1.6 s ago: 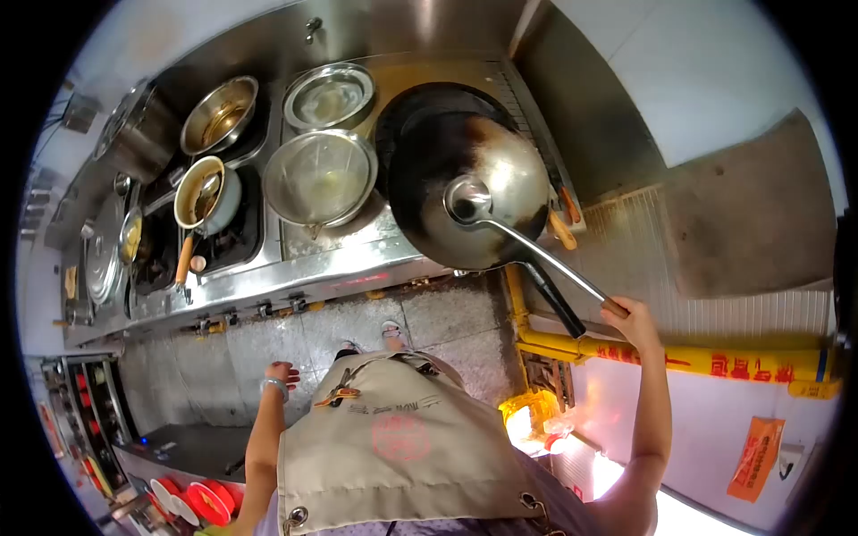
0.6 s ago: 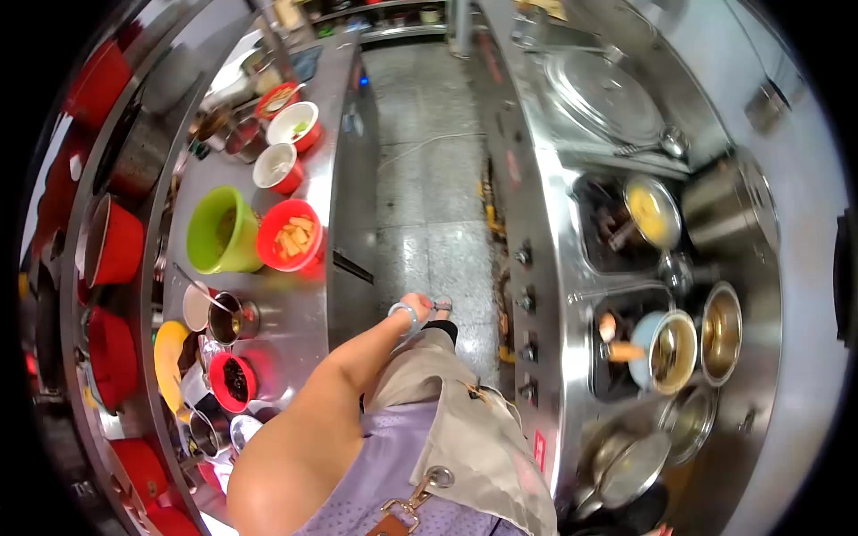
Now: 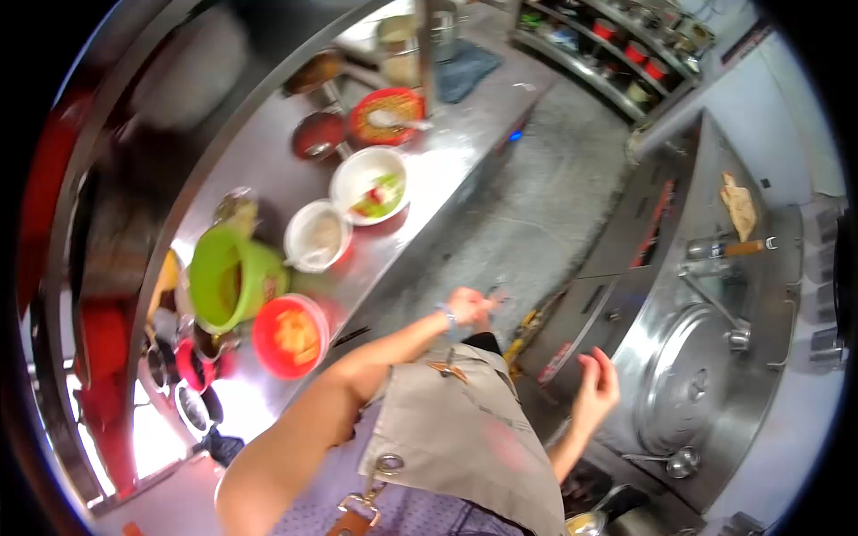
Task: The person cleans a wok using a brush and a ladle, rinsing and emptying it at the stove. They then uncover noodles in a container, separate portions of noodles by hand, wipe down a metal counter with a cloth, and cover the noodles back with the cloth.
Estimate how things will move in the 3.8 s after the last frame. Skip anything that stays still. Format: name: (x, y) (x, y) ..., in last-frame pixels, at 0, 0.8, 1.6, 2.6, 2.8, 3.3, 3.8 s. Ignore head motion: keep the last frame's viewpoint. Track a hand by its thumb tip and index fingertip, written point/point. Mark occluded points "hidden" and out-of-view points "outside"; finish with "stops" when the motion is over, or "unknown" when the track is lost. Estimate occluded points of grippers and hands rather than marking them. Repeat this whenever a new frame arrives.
left hand: (491, 300)/(482, 310) (654, 52)/(657, 58) outside outside outside outside outside
right hand: (596, 358)/(598, 348) (641, 66)/(634, 71) outside outside outside outside outside

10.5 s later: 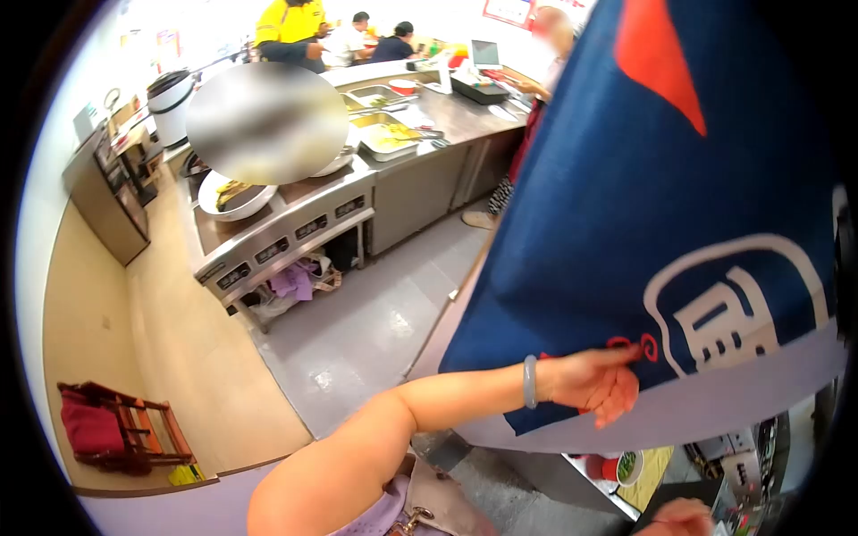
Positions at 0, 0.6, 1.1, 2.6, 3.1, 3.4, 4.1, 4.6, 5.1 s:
blue printed door curtain: (657, 228) (594, 229) (596, 203) (576, 387) hidden hidden hidden hidden hidden
left hand: (626, 327)/(628, 393) (441, 399)/(433, 407) (383, 384)/(378, 384) (392, 422)/(393, 424) (547, 492)/(548, 492) (650, 535)/outside (707, 423)/(704, 420) (697, 351)/(692, 357) (698, 378)/(696, 379)
right hand: outside/(737, 527) (534, 408)/(577, 337) (549, 342)/(615, 310) (567, 533)/(571, 501) outside/(657, 533) outside (669, 535)/outside (695, 489)/(692, 491) (703, 478)/(699, 480)

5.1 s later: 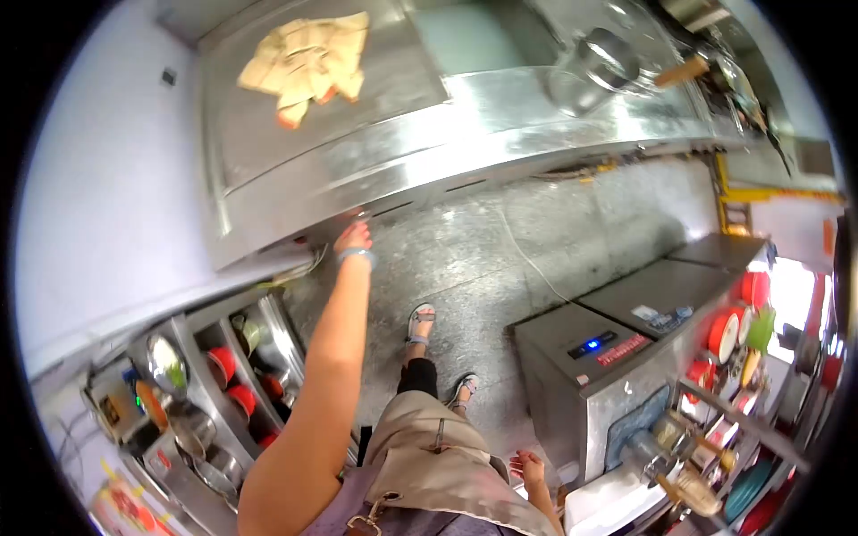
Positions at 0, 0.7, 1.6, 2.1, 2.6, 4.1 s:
large white cloth: (619, 506) (619, 506) (619, 506) (624, 499) (634, 521) (634, 521)
left hand: (356, 217)/(358, 218) (422, 268)/(422, 284) (490, 436)/(487, 431) (545, 451)/(547, 442) (624, 509)/(637, 508) outside
right hand: (520, 447)/(516, 450) (517, 446)/(518, 437) (708, 464)/(721, 448) (630, 498)/(637, 494) outside/(618, 535) (590, 534)/(607, 526)

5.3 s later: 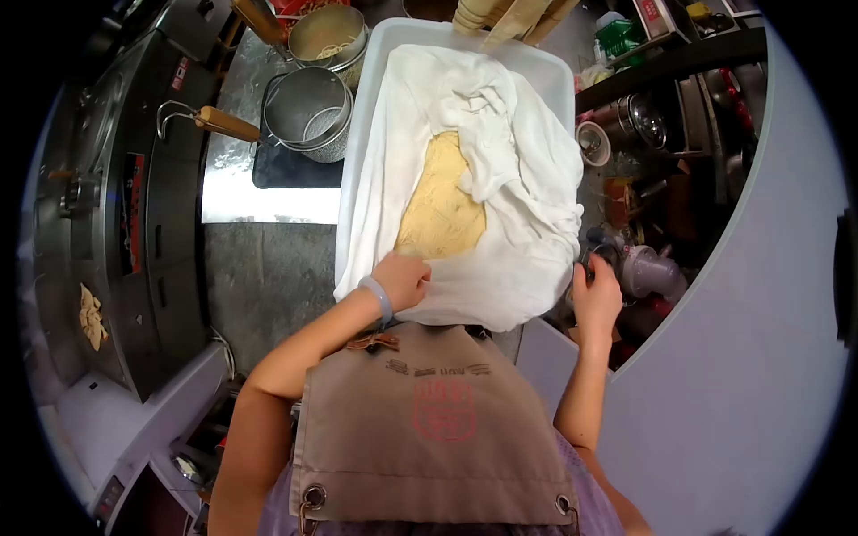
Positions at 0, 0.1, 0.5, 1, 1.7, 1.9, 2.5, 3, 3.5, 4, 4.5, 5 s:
large white cloth: (476, 188) (470, 189) (461, 189) (466, 163) (458, 181) stops
left hand: (422, 280)/(427, 273) (411, 285)/(414, 280) (367, 267)/(372, 250) (346, 271)/(353, 237) (407, 390)/(410, 389) (435, 410)/(441, 408) (456, 442)/(466, 435) (442, 440)/(453, 433) (444, 438)/(445, 433) (450, 436)/(450, 432) (442, 438)/(447, 430) (441, 422)/(441, 419)
right hand: (583, 267)/(593, 254) (526, 257)/(521, 234) (510, 291)/(519, 290) (466, 257)/(459, 245) (369, 342)/(357, 353) (369, 361)/(369, 368) (408, 348)/(413, 345) (400, 353)/(418, 345) (405, 356)/(410, 343) (389, 342)/(398, 334) (401, 305)/(395, 300) (408, 376)/(406, 372)

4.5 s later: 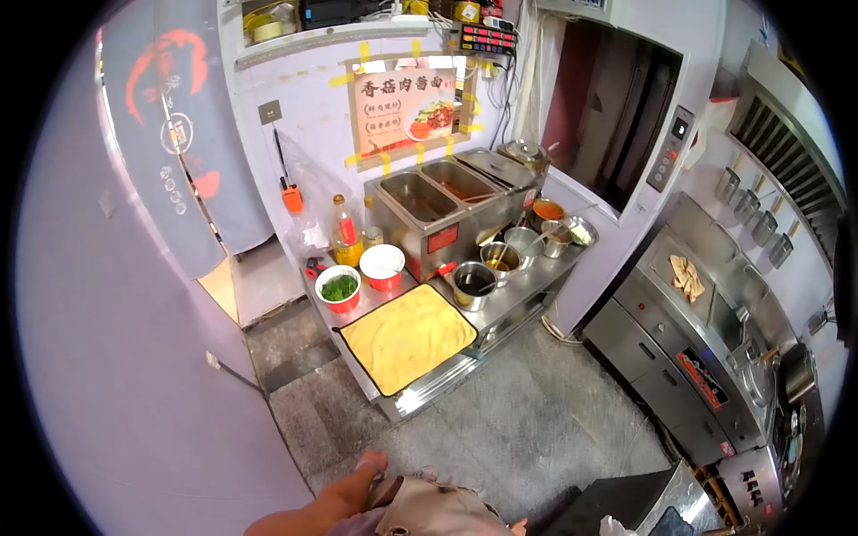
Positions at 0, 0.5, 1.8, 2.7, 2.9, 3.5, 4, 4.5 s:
left hand: (385, 451)/(386, 460) (385, 454)/(386, 454) (462, 476)/(462, 478) (515, 484)/(512, 485) (536, 492)/(534, 494) (585, 490)/(583, 493) (649, 504)/(647, 507) (707, 531)/(712, 531)
right hand: (505, 519)/(511, 518) (518, 522)/(520, 522) outside outside outside outside outside outside

